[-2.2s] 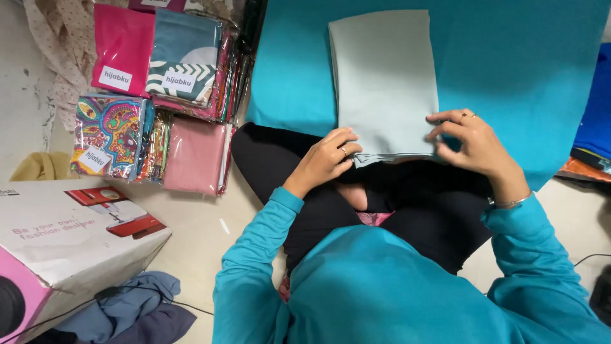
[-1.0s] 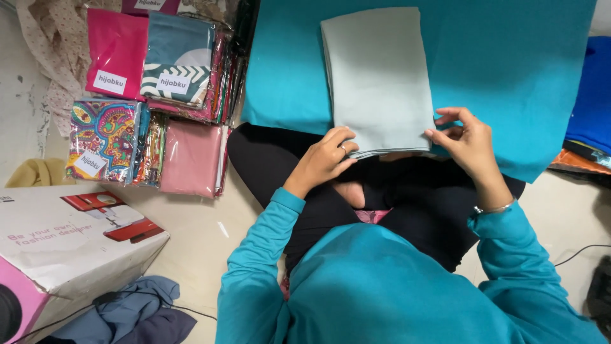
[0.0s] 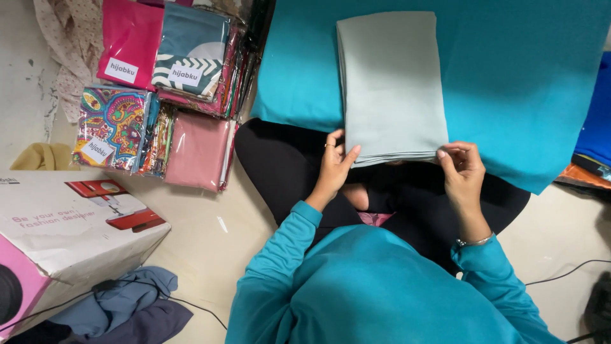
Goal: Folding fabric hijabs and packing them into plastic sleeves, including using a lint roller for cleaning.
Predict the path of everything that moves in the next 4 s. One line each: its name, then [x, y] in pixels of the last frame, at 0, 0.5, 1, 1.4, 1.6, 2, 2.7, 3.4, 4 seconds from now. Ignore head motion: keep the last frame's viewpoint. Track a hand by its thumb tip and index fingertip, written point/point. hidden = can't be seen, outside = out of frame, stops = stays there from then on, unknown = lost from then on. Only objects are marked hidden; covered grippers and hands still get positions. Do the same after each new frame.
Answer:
pale gray-green hijab: [391, 88] [394, 83] [394, 50] [382, 48] [380, 33] [388, 31] [378, 36] [375, 43] outside
left hand: [357, 148]/[345, 128] [358, 139]/[365, 131] [354, 24]/[363, 10] [345, 24]/[336, 27] [353, 29]/[340, 50] [355, 29]/[348, 38] [345, 28]/[324, 16] [357, 19]/[346, 2] outside
right hand: [437, 151]/[445, 144] [449, 139]/[446, 128] [451, 32]/[438, 22] [417, 15]/[425, 23] outside/[423, 3] outside outside [385, 5]/outside outside

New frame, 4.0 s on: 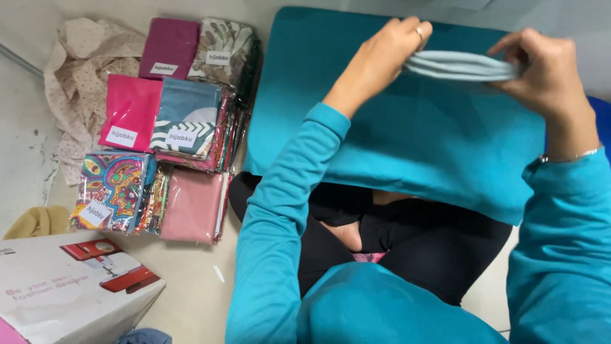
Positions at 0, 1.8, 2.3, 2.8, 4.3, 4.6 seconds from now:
pale gray-green hijab: [461, 67] [427, 129] [427, 128] [427, 129] [445, 137] [445, 137]
left hand: [405, 49]/[417, 44] [420, 121]/[410, 92] unknown
right hand: [485, 75]/[497, 46] [425, 131]/[438, 105] [427, 134]/[442, 108] [426, 131]/[440, 107] [424, 170]/[434, 159] [443, 159]/[448, 155]

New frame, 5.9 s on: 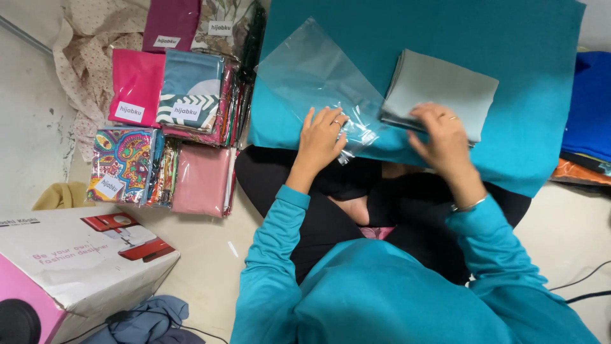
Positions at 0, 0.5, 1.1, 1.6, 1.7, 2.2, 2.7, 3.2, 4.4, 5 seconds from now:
pale gray-green hijab: [440, 94] [446, 87] [445, 81] [443, 81] [442, 75] [444, 77] [435, 90] [435, 91] [428, 88] [425, 89]
clear plastic sleeve: [321, 88] [317, 87] [316, 85] [314, 82] [314, 83] [319, 89] [316, 87] [316, 86] [313, 75] [309, 69]
left hand: [342, 135]/[345, 119] [326, 146]/[337, 123] [328, 135]/[334, 126] [326, 124]/[332, 118] [326, 125]/[333, 118] [323, 125]/[331, 115] [324, 122]/[331, 118] [328, 120]/[329, 116] [326, 109]/[331, 91] [330, 102]/[335, 85]
right hand: [411, 133]/[411, 116] [443, 116]/[439, 96] [442, 103]/[434, 87] [431, 109]/[430, 97] [436, 94]/[436, 87] [447, 62]/[447, 63] [467, 65]/[462, 61] [461, 76]/[461, 69] [458, 91]/[478, 88] [433, 84]/[456, 68]

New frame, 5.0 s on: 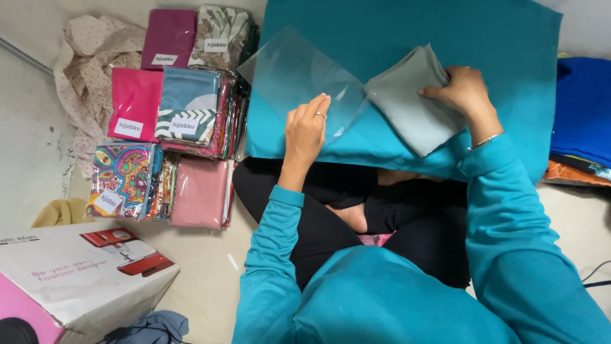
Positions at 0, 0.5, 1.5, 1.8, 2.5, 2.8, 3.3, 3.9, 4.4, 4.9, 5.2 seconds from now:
pale gray-green hijab: [415, 99] [402, 102] [409, 147] [413, 143] [390, 137] [384, 133] [377, 132] [393, 133] [395, 135] [387, 126] [384, 120]
clear plastic sleeve: [301, 84] [297, 81] [352, 80] [351, 82] [354, 74] [349, 77] [347, 78] [355, 76] [356, 79] [352, 75] [352, 75]
left hand: [323, 116]/[327, 99] [326, 119]/[328, 97] [362, 132]/[380, 110] [368, 137]/[386, 115] [395, 128]/[414, 118] [375, 127]/[387, 114] [373, 132]/[388, 117] [379, 144]/[390, 126] [392, 118]/[404, 108] [390, 115]/[407, 99] [392, 115]/[410, 101]
right hand: [423, 94]/[444, 78] [404, 111]/[397, 111] [424, 154]/[412, 139] [423, 142]/[413, 127] [401, 134]/[393, 127] [403, 126]/[396, 114] [365, 126]/[369, 102] [409, 157]/[434, 142] [409, 154]/[420, 144] [417, 154]/[411, 133] [413, 143]/[409, 121]

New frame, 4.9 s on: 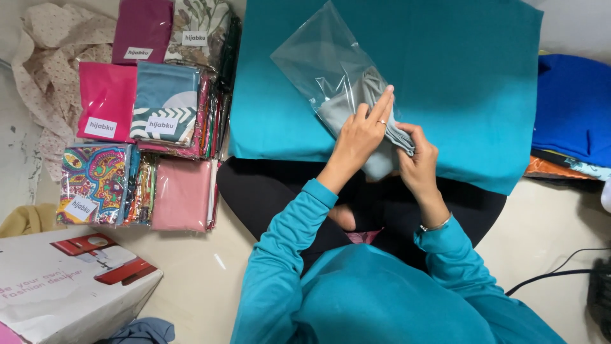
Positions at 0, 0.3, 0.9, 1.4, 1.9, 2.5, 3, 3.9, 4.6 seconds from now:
clear plastic sleeve: [334, 67] [335, 67] [348, 71] [349, 76] [352, 75] [323, 73] [317, 71] [318, 84] [334, 86]
left hand: [374, 108]/[391, 92] [376, 108]/[394, 94] [354, 141]/[345, 115] [343, 131]/[340, 132] [339, 133]/[338, 129] [335, 135]/[336, 128] [316, 100]/[314, 104] [357, 118]/[350, 118] [363, 120]/[353, 116]
right hand: [400, 148]/[395, 126] [397, 137]/[393, 114] [403, 148]/[420, 132] [395, 152]/[399, 144] [390, 146]/[392, 139] [382, 126]/[389, 116] [398, 122]/[389, 120] [391, 135]/[396, 120] [407, 130]/[408, 121]

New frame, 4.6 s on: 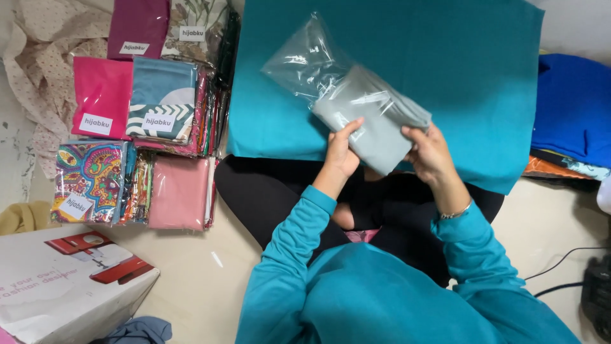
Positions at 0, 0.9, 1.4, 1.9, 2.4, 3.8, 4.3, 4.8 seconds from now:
pale gray-green hijab: [371, 118] [360, 110] [349, 105] [341, 110] [343, 109] [339, 105] [334, 105] [332, 103]
clear plastic sleeve: [334, 84] [325, 88] [318, 87] stops
left hand: [362, 119]/[352, 114] [378, 131]/[365, 120] [371, 131]/[359, 120] [363, 153]/[307, 119] [362, 156]/[350, 146] [348, 140]/[347, 138] [335, 162]/[324, 149] [334, 160]/[329, 152]
right hand: [406, 130]/[408, 120] [392, 114]/[389, 104] [382, 107]/[376, 95] [379, 131]/[388, 135] [367, 153]/[364, 142] [362, 144]/[346, 131] [349, 152]/[333, 127] [339, 155]/[326, 124]

